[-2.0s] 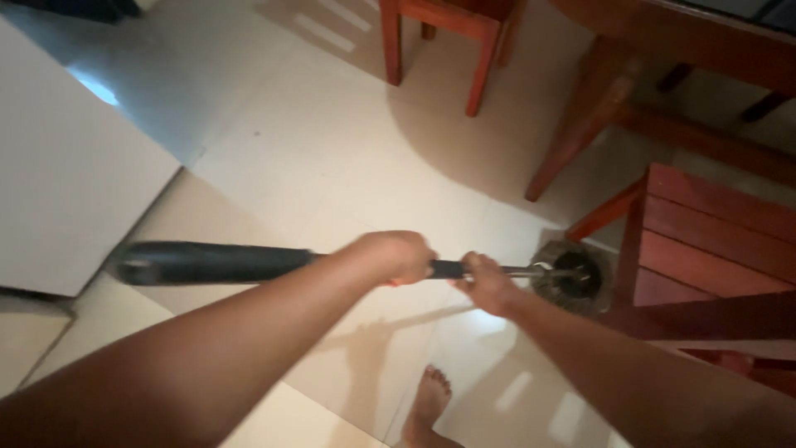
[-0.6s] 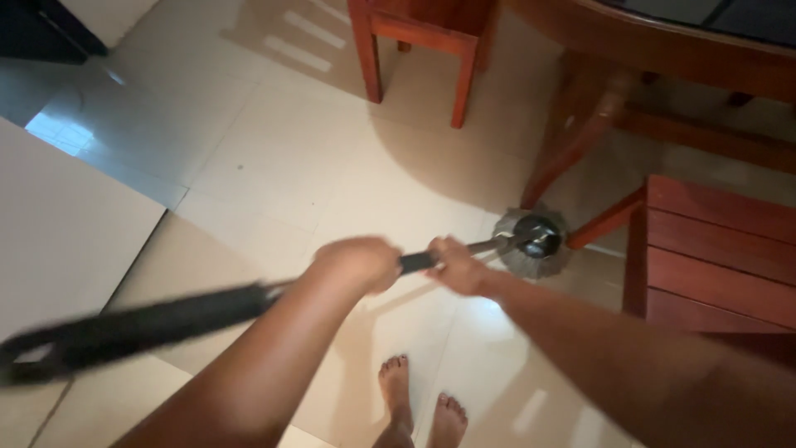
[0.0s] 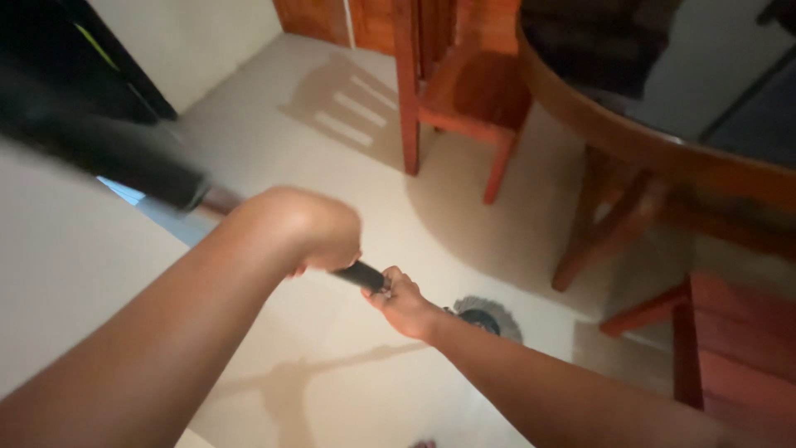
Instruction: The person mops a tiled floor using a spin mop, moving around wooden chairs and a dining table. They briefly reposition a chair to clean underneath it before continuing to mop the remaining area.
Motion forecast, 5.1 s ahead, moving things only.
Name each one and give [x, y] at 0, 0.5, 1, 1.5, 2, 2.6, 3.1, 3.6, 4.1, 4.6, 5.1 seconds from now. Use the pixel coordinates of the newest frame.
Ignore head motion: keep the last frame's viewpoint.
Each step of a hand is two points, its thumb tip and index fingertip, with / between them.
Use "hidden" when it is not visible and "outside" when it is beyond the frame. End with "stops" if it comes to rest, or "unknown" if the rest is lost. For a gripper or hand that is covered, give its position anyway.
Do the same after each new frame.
spin mop with steel handle and black grips: [364, 275] [553, 167] [699, 103] [667, 119] [637, 53] [640, 68] [655, 84] [650, 87] outside stops
left hand: [336, 255]/[319, 267] [560, 119]/[563, 121] [666, 116]/[671, 115] [597, 156]/[589, 145] [617, 104]/[590, 97] [621, 117]/[600, 101] [612, 128]/[600, 121] [592, 163]/[585, 163] outside outside outside
right hand: [366, 293]/[382, 291] [503, 207]/[507, 204] [603, 179]/[599, 182] [592, 181]/[590, 186] [563, 148]/[559, 155] [560, 150]/[553, 155] [582, 158]/[581, 156] [614, 181]/[615, 181] outside outside outside

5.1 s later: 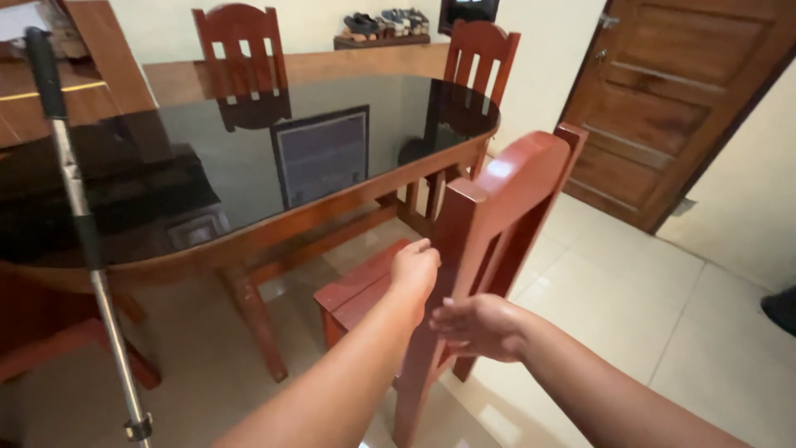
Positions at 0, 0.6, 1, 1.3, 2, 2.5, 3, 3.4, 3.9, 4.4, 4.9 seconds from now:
red wooden slat-back chair: [454, 280] [463, 298] [503, 282] [518, 259] [542, 254] [524, 252] [491, 235] [486, 226] [484, 210] [469, 220] [467, 215]
left hand: [436, 255]/[430, 240] [427, 215]/[432, 205] [479, 208]/[460, 199] [443, 190]/[424, 186] [438, 188]/[422, 203] [400, 178]/[392, 187] [371, 145]/[368, 161] [379, 129]/[374, 145] [383, 115]/[378, 137] [358, 118]/[352, 132] [367, 113]/[359, 134]
right hand: [446, 299]/[429, 320] [553, 211]/[547, 223] [590, 158]/[567, 167] [571, 130]/[548, 140] [554, 125]/[546, 126] [543, 122]/[536, 124] [517, 106]/[511, 112] [512, 103]/[508, 107] [515, 94]/[509, 101] [496, 98]/[497, 105] [496, 96]/[489, 101]

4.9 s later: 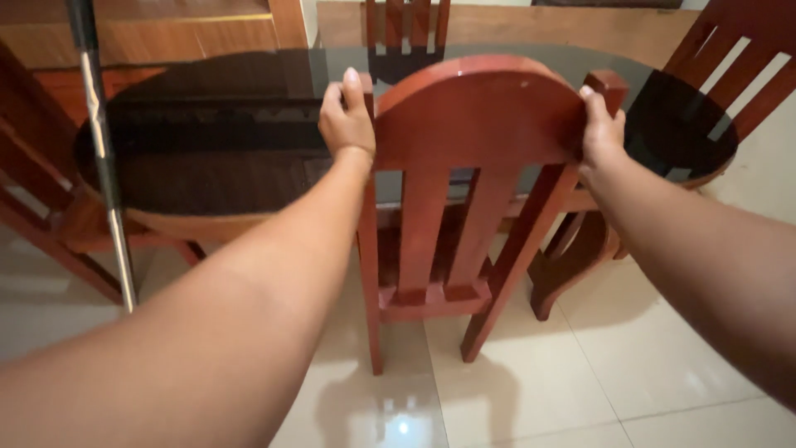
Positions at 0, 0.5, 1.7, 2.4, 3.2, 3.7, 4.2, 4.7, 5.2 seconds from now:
spin mop with steel handle and black grips: [108, 183] [108, 183] [108, 183] [128, 266] outside outside outside outside outside
red wooden slat-back chair: [450, 230] [456, 235] [252, 367] stops
left hand: [351, 72]/[355, 94] [382, 106]/[384, 118] [209, 248]/[213, 248] [48, 285]/[80, 275] outside outside outside outside outside
right hand: [588, 89]/[593, 92] [602, 112]/[619, 119] [333, 263]/[332, 265] [181, 251]/[189, 238] outside outside outside outside outside

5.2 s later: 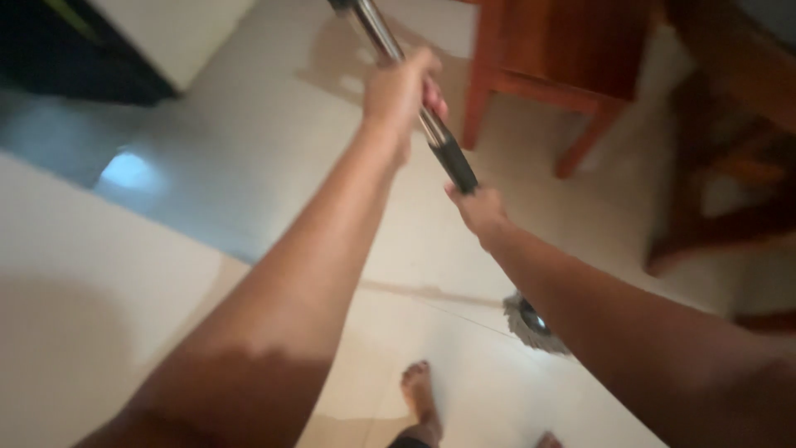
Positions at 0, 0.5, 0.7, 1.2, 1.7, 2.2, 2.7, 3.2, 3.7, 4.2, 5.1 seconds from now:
spin mop with steel handle and black grips: [455, 165] [409, 175] [520, 194] [771, 277] outside [639, 191] [553, 115] [675, 164] outside outside [557, 175]
left hand: [433, 62]/[429, 79] [351, 95]/[351, 111] [484, 116]/[476, 133] outside/[782, 222] outside [637, 110]/[624, 127] [528, 16]/[514, 31] [657, 68]/[641, 79] outside outside [547, 85]/[536, 98]
right hand: [446, 189]/[457, 199] [416, 203]/[434, 209] [508, 221]/[521, 225] [697, 297]/[712, 298] [746, 356]/[766, 369] [589, 222]/[606, 235] [519, 167]/[533, 175] [611, 204]/[623, 208] [780, 299]/[792, 296] [794, 346]/outside [521, 213]/[526, 219]

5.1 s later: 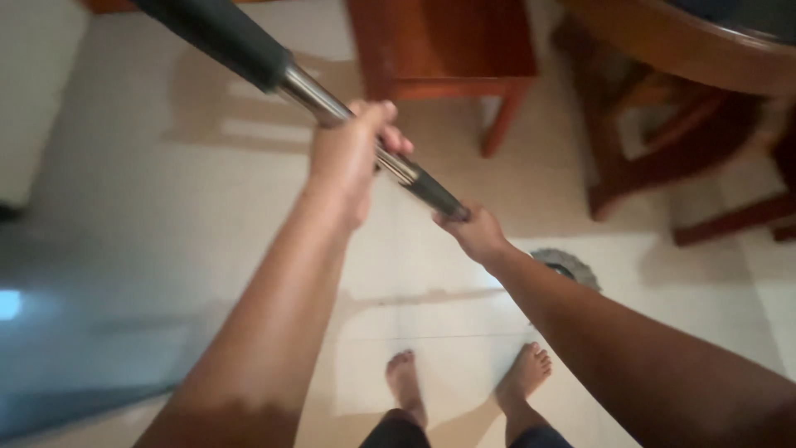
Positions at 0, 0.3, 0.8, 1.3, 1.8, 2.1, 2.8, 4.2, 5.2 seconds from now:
spin mop with steel handle and black grips: [435, 195] [316, 183] [347, 207] [432, 148] [477, 77] [459, 106] [416, 107] [362, 142] [328, 151]
left hand: [388, 106]/[383, 124] [211, 106]/[210, 130] [254, 164]/[251, 185] [373, 99]/[379, 119] [447, 33]/[447, 50] [420, 49]/[425, 66] [363, 18]/[365, 53] [296, 95]/[302, 116] [264, 141]/[270, 152]
right hand: [435, 218]/[444, 221] [335, 209]/[351, 207] [367, 226]/[381, 221] [445, 169]/[445, 161] [478, 97]/[478, 85] [467, 129]/[479, 120] [429, 143]/[436, 138] [389, 164]/[401, 161] [357, 164]/[361, 160]

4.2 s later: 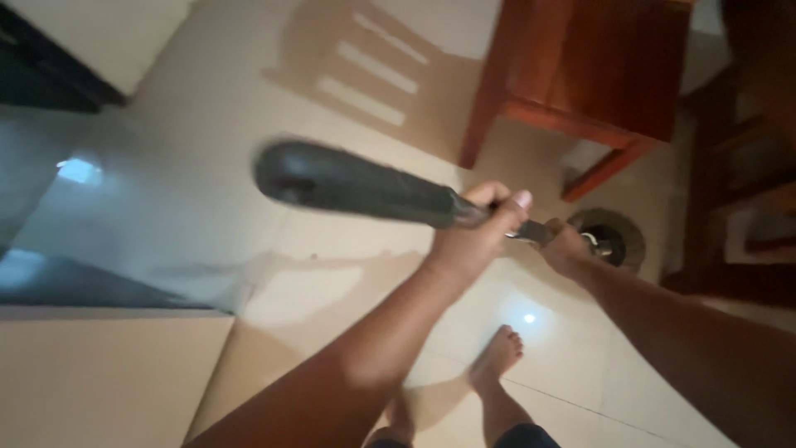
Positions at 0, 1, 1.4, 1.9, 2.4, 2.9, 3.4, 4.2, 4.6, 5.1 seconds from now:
spin mop with steel handle and black grips: [532, 231] [473, 211] [486, 201] [422, 222] [476, 255] [698, 330] [565, 224] [637, 93] [600, 185] [618, 282]
left hand: [527, 194]/[517, 219] [435, 209]/[435, 223] [445, 179]/[448, 195] [373, 169]/[371, 189] [436, 217]/[437, 233] [749, 324]/[722, 327] [609, 146]/[603, 160] outside [663, 90]/[651, 100] [681, 214]/[664, 224]
right hand: [526, 240]/[539, 239] [481, 215]/[485, 211] [501, 209]/[506, 202] [443, 249]/[460, 251] [492, 272]/[504, 268] [658, 329]/[658, 315] [543, 251]/[554, 253] [577, 153]/[577, 169] [564, 242]/[566, 253] [579, 313]/[581, 335]

